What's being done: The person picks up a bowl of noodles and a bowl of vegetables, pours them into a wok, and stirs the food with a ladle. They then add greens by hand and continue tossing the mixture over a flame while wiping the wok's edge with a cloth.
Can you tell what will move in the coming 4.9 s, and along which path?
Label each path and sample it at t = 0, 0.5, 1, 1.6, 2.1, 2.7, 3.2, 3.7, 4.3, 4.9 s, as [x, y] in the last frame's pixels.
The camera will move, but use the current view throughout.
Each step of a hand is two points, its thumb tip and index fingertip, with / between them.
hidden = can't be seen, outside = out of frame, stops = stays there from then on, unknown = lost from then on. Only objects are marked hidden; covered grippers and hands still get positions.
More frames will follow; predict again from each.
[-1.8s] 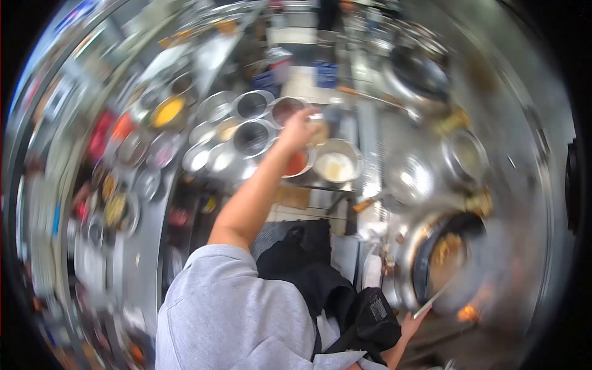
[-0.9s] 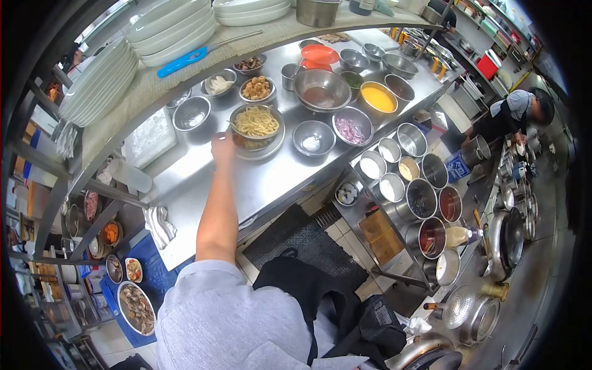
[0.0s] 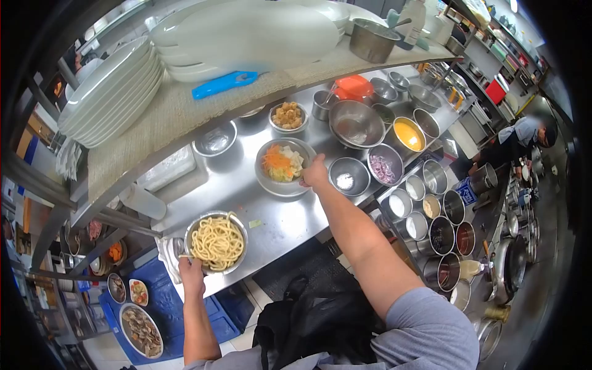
steel noodle bowl: [216, 242] [280, 201] [446, 285] outside [458, 364] hidden hidden hidden hidden hidden
steel vegetable bowl: [285, 165] [381, 183] outside outside outside [345, 248] [229, 197] [221, 188] [221, 188] hidden
thick yellow noodles: [216, 242] [277, 198] [441, 278] outside outside stops
chopped cabbage, carrot and onion: [282, 163] [373, 181] outside outside stops
left hand: [199, 255]/[199, 249] [259, 206]/[260, 197] [442, 296]/[444, 288] outside [458, 365]/[472, 350] [333, 263]/[326, 234] [236, 226]/[222, 215] [348, 277]/[359, 268] [408, 298]/[415, 293] outside
right hand: [304, 170]/[315, 158] [401, 197]/[397, 189] outside unknown

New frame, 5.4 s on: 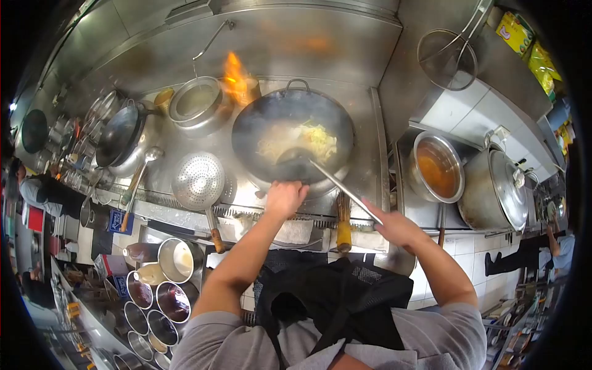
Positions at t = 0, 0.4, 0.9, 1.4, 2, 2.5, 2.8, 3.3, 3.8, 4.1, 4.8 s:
black wok: [293, 136] [278, 150] [281, 161] [286, 151] [291, 131] [292, 131] [290, 164] [290, 153] [288, 150] [289, 136] [292, 132]
long metal ladle with wooden handle: [336, 182] [325, 188] [331, 191] [330, 179] [352, 139] [319, 178] [329, 166] [321, 165] [322, 161] [337, 182] [323, 160]
thick yellow noodles: [282, 143] [264, 136] [277, 118] [286, 109] [281, 139] [277, 142] [282, 143] [282, 125] [280, 122] [268, 134] [282, 135]
chopped cabbage, carrot and onion: [317, 142] [301, 119] [316, 129] [315, 126] [307, 118] [300, 141] [301, 109] [288, 145] hidden hidden hidden
left hand: [307, 185]/[298, 191] [294, 213]/[280, 216] [293, 221]/[282, 221] [299, 208]/[290, 209] [270, 230]/[270, 219] [298, 185]/[294, 184] [296, 233]/[288, 231] [301, 222]/[290, 223] [302, 215]/[291, 216] [301, 182]/[291, 184] [211, 268]/[218, 271]
right hand: [378, 229]/[366, 197] [367, 237]/[355, 201] [372, 244]/[364, 206] [365, 226]/[355, 194] [355, 172]/[363, 146] [355, 219]/[343, 188] [369, 219]/[357, 185] [357, 217]/[346, 190] [359, 209]/[346, 181] [375, 232]/[366, 200] [332, 195]/[337, 169]

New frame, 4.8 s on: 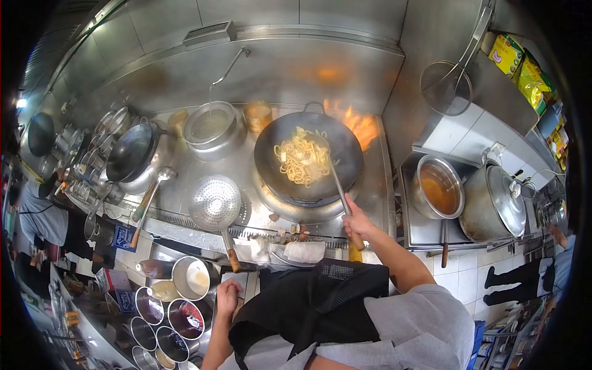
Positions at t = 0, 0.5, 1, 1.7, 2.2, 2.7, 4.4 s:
black wok: [308, 157] [308, 157] [308, 157] [308, 166] [302, 170] [307, 166] [306, 176]
long metal ladle with wooden handle: [338, 183] [317, 172] [365, 179] [350, 214] [352, 214] [360, 206] [355, 183]
thick yellow noodles: [303, 160] [297, 165] [314, 168] [308, 172] [293, 176] [303, 163] [311, 174]
left hand: [232, 284]/[238, 287] [233, 274]/[236, 274] [284, 227]/[284, 226] [321, 208]/[311, 214] [322, 213]/[309, 219] [318, 214]/[308, 218] [217, 304]/[229, 294]
right hand: [346, 215]/[350, 192] [329, 198]/[325, 173] [387, 222]/[381, 196] [384, 248]/[372, 221] [390, 255]/[381, 222] [390, 247]/[382, 219] [393, 215]/[378, 194]

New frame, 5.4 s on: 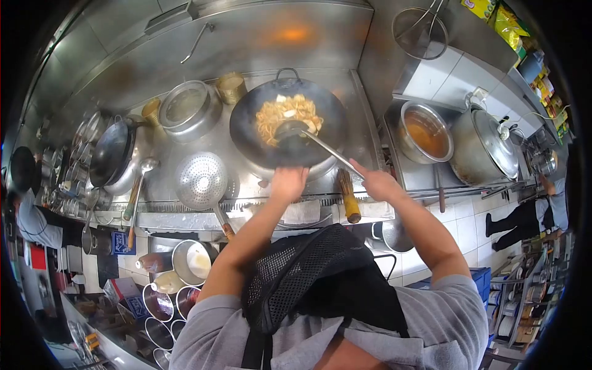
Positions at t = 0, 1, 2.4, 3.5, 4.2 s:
long metal ladle with wooden handle: [331, 151] [342, 151] [332, 143] [365, 149] [360, 178]
left hand: [309, 170]/[300, 176] [305, 186]/[295, 190] [252, 234]/[247, 222] [256, 229]/[264, 208] [265, 269]/[266, 255]
right hand: [367, 184]/[354, 157] [385, 187]/[371, 158] [335, 171]/[341, 150] [373, 193]/[378, 169] [368, 196]/[359, 190]

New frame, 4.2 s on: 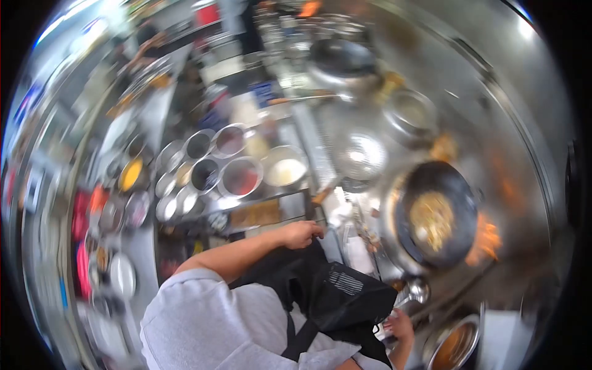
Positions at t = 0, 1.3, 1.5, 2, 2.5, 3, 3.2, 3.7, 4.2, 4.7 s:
long metal ladle with wooden handle: [403, 302] hidden hidden hidden hidden hidden [325, 319] [385, 313] [403, 332] [427, 322]
handful of greens: hidden [117, 187] [116, 183] [111, 182] [109, 185] [106, 187] [112, 181] [350, 185] [478, 194] [441, 217]
left hand: [307, 238]/[320, 236] [114, 180]/[112, 179] [117, 182]/[117, 182] [110, 177]/[110, 180] [106, 175]/[106, 181] [102, 177]/[104, 177] [107, 177]/[110, 174] [352, 170]/[357, 172] [488, 187]/[488, 179] [449, 199]/[457, 193]
right hand: [388, 315]/[392, 304] [259, 248]/[260, 238] [249, 257]/[257, 250] [248, 262]/[256, 260] [258, 255]/[261, 247] [271, 270]/[273, 260] [281, 282]/[287, 277] [343, 332]/[352, 335] [344, 356]/[354, 353] [348, 342]/[362, 339]

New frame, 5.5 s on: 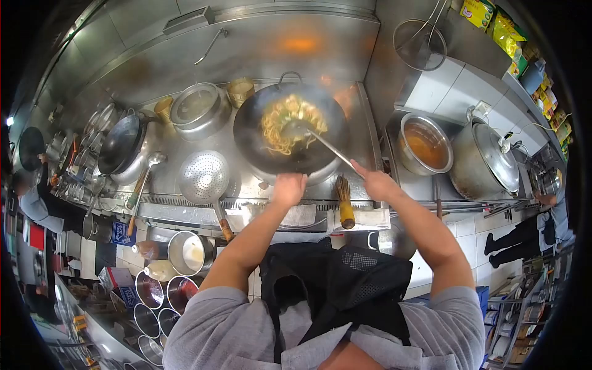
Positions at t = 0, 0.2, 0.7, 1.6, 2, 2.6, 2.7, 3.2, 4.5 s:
black wok: [290, 129] [290, 148] [288, 147] [287, 122] [287, 122] [287, 122] [287, 122] [287, 122] [285, 132]
long metal ladle with wooden handle: [333, 149] [342, 147] [333, 147] [340, 161] [338, 138] [302, 141] [300, 145] [350, 153] [349, 159]
thick yellow noodles: [291, 124] [287, 117] [288, 112] [282, 127] [284, 126] [282, 130] [285, 130] [283, 133] [275, 138]
left hand: [308, 177]/[300, 182] [310, 199]/[300, 204] [304, 196]/[295, 200] [299, 177]/[302, 170] [284, 297]/[293, 297] [173, 216]/[180, 221] [199, 180]/[203, 192] [281, 160]/[278, 162] [304, 163]/[295, 169]
right hand: [368, 185]/[354, 160] [381, 187]/[367, 158] [371, 184]/[357, 157] [377, 195]/[365, 171] [340, 171]/[345, 147] [321, 169]/[315, 146] [340, 176]/[324, 154] [377, 194]/[372, 166] [393, 190]/[377, 161]

